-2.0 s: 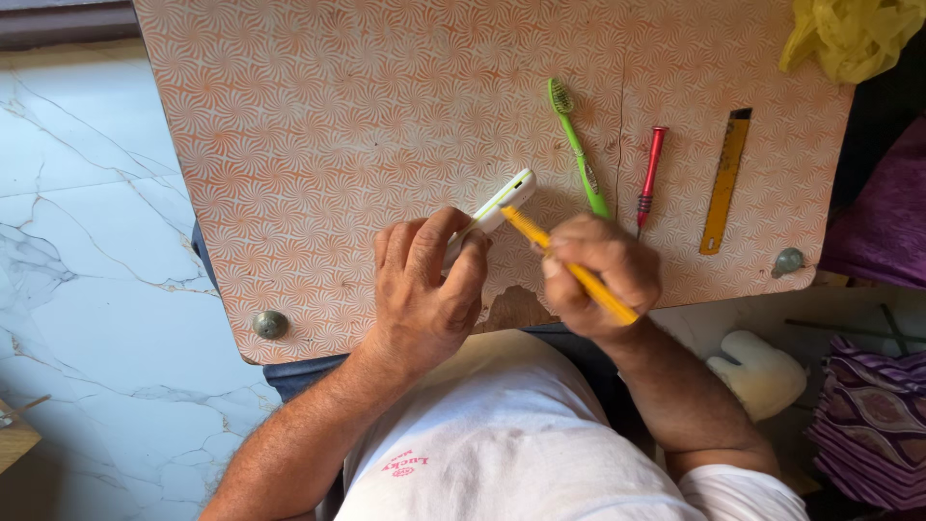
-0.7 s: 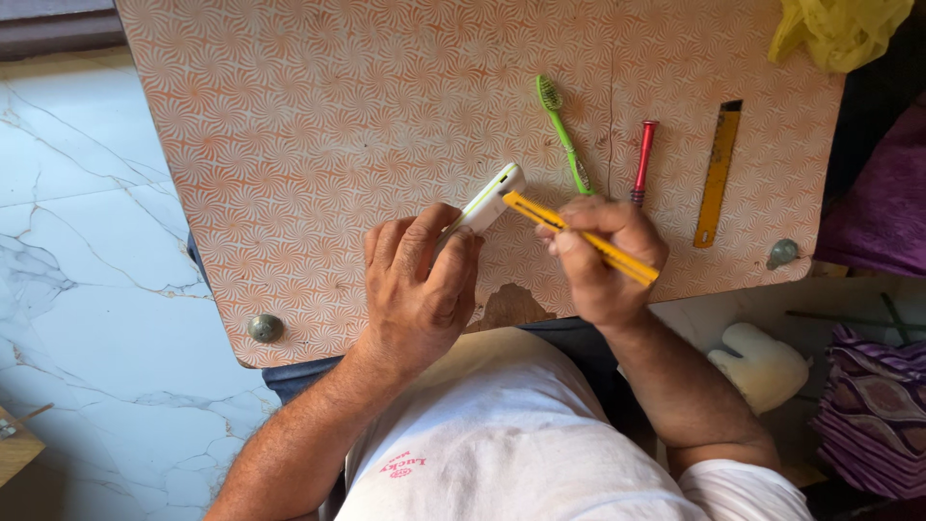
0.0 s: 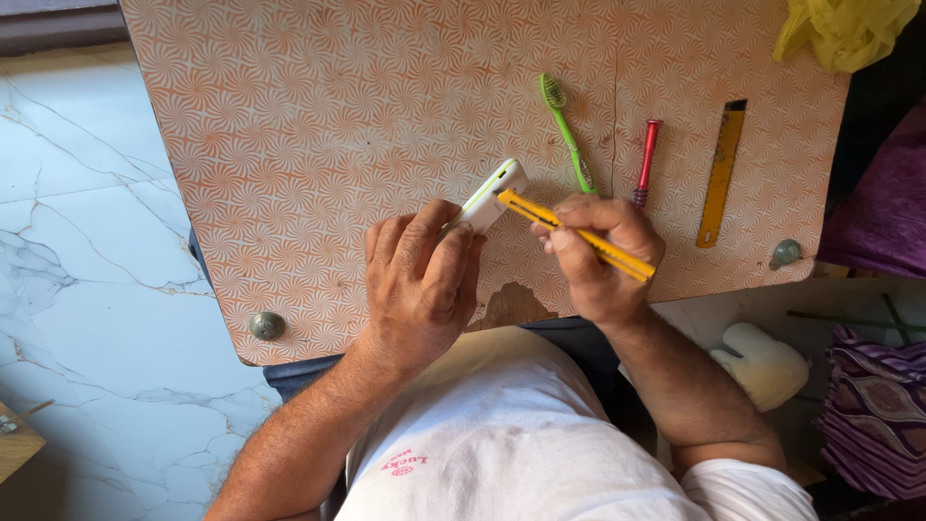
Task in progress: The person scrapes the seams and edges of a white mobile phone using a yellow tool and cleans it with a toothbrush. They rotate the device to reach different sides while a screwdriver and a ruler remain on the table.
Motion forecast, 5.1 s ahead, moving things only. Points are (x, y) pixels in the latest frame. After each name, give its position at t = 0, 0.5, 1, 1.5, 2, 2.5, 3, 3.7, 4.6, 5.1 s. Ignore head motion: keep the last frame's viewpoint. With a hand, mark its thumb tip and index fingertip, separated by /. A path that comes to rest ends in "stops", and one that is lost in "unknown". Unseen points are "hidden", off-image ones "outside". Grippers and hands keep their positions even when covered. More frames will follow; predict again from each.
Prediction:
yellow utility knife: (576, 233) (565, 251) (562, 253) (567, 248) (566, 246) (568, 255) (555, 273) (570, 263) (581, 257) (587, 265)
right hand: (560, 229)/(569, 220) (547, 243)/(558, 232) (547, 245)/(556, 235) (550, 239)/(562, 227) (549, 235)/(561, 227) (555, 241)/(563, 233) (538, 262)/(547, 256) (559, 251)/(569, 248) (568, 242)/(578, 236) (575, 251)/(585, 244)

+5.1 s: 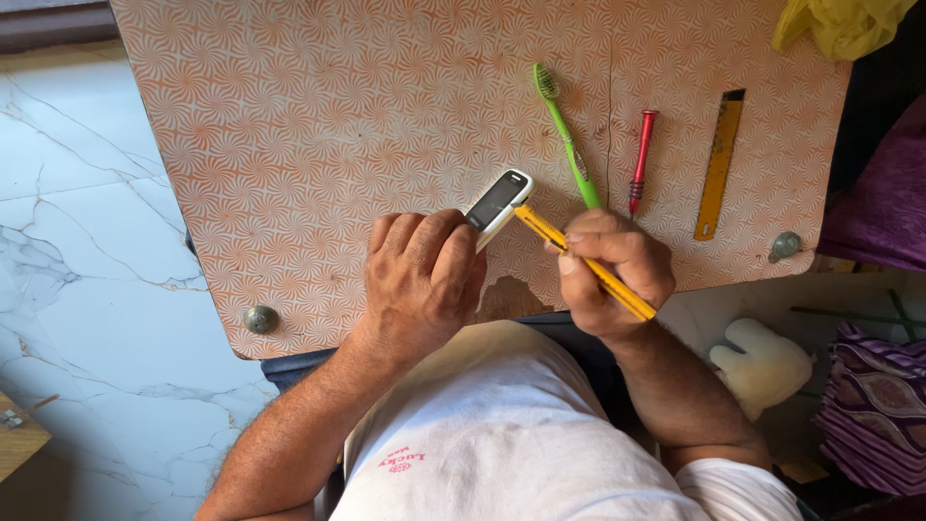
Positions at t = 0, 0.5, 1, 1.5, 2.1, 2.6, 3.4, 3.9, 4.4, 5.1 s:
white mobile phone: (486, 214) (486, 214) (482, 213) (480, 209) (477, 205) (478, 204) (479, 200) stops
yellow utility knife: (583, 262) (591, 255) (572, 255) (555, 269) (563, 245) (560, 250) (562, 224) (554, 233) (560, 225) (544, 222)
left hand: (476, 248)/(472, 225) (475, 246)/(469, 228) (480, 234)/(461, 214) (480, 232)/(460, 215) (479, 231)/(459, 213) (481, 230)/(457, 214) (476, 220)/(451, 195) (476, 221)/(449, 192) (477, 221)/(451, 192) (487, 234)/(449, 189)
right hand: (571, 248)/(580, 241) (578, 242)/(585, 237) (559, 250)/(566, 243) (540, 264)/(550, 255) (547, 241)/(559, 226) (543, 244)/(554, 232) (549, 229)/(553, 208) (539, 235)/(547, 216) (547, 225)/(552, 208) (528, 222)/(535, 204)

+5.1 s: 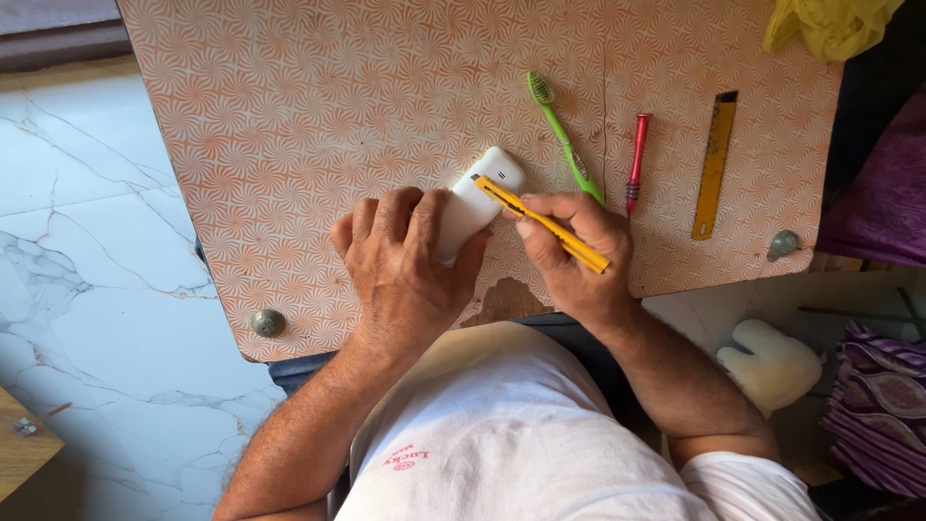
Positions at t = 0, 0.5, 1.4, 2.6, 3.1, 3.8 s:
yellow utility knife: (541, 223) (547, 217) (543, 224) (557, 229) stops
right hand: (525, 223)/(532, 205) (531, 214)/(536, 197) (527, 222)/(534, 203) (543, 227)/(549, 211) stops

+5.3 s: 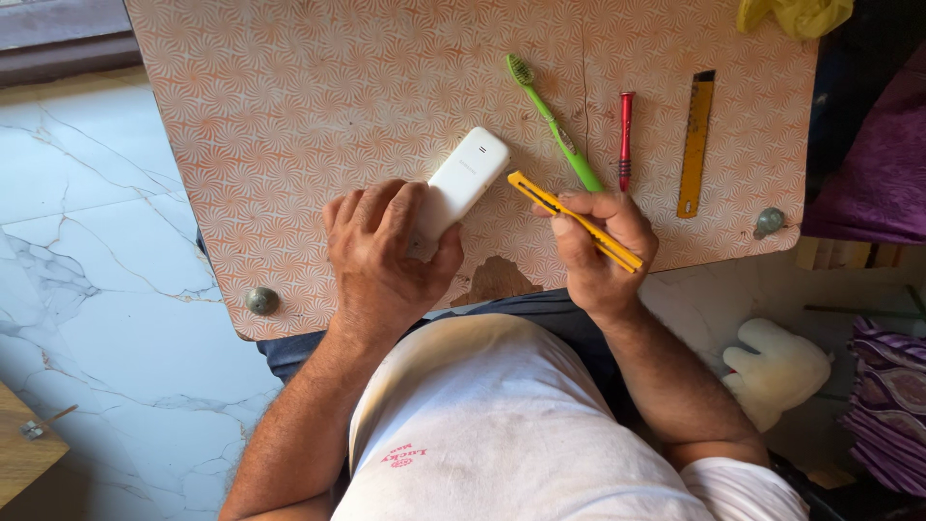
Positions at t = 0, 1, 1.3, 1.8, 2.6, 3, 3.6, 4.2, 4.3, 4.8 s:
white mobile phone: (457, 185) (445, 179) (446, 181) (459, 188) (462, 188) (463, 188) (459, 200) (444, 210) stops
yellow utility knife: (574, 221) (552, 223) (545, 226) (552, 241) (547, 239) (565, 234) (513, 198) (496, 204) (502, 192) (508, 200)
left hand: (449, 228)/(420, 186) (439, 206)/(426, 179) (449, 209)/(428, 175) (450, 221)/(437, 173) (455, 225)/(441, 172) (455, 225)/(440, 172) (461, 273)/(447, 180) (455, 225)/(439, 199) (459, 223)/(440, 198) (454, 223)/(437, 175)
right hand: (563, 218)/(570, 203) (542, 222)/(549, 205) (532, 223)/(538, 206) (532, 232)/(545, 221) (529, 231)/(544, 221) (547, 225)/(560, 212) (457, 221)/(494, 182) (468, 216)/(475, 193) (461, 206)/(480, 181) (467, 216)/(489, 189)

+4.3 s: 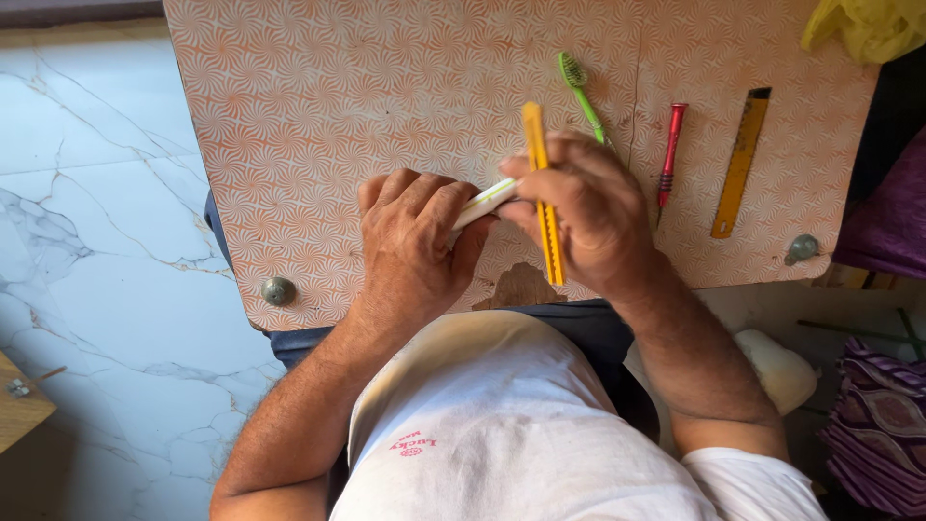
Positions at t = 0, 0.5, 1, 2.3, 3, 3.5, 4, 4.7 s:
white mobile phone: (486, 201) (487, 206) (501, 182) (507, 181) (508, 174) stops
yellow utility knife: (544, 194) (548, 202) (568, 257) (577, 249) (568, 244) (570, 240) (566, 244) (572, 230)
left hand: (492, 222)/(476, 196) (488, 222)/(477, 172) (481, 213)/(477, 180) (498, 208)/(484, 181) (502, 215)/(477, 194) (502, 213)/(473, 201) (499, 213)/(478, 197) (501, 212)/(469, 204)
right hand: (498, 206)/(526, 181) (501, 216)/(532, 190) (555, 260)/(545, 240) (553, 232)/(572, 221) (542, 230)/(560, 219) (547, 227)/(563, 214) (541, 230)/(560, 222) (546, 217)/(565, 206)

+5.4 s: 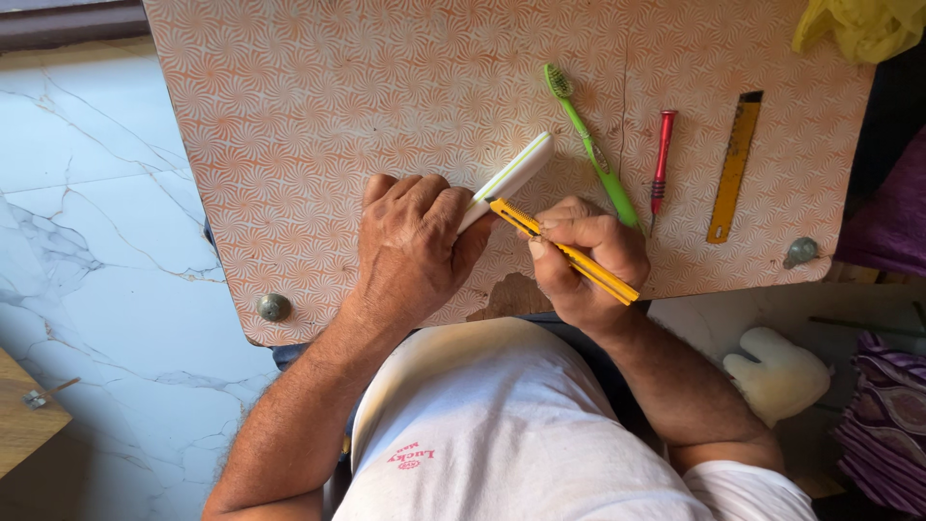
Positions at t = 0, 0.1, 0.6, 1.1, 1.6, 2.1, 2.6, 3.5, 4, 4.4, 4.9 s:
yellow utility knife: (563, 252) (569, 241) (558, 258) (568, 240) (561, 250) (565, 242) (559, 251) (574, 235) (562, 254) (560, 253) (567, 246)
left hand: (496, 222)/(468, 211) (494, 222)/(471, 209) (491, 223)/(471, 205) (495, 222)/(468, 210) (495, 220)/(469, 208) (496, 219)/(469, 209) (493, 217)/(470, 204) (495, 220)/(467, 209) (489, 219)/(470, 205) (492, 217)/(473, 205) (487, 205)/(464, 194)
right hand: (537, 238)/(555, 230) (545, 232)/(562, 220) (535, 246)/(552, 235) (540, 229)/(559, 218) (534, 237)/(555, 228) (538, 231)/(557, 220) (534, 240)/(552, 229) (546, 225)/(563, 212) (536, 241)/(551, 232) (534, 240)/(553, 231) (551, 227)/(560, 220)

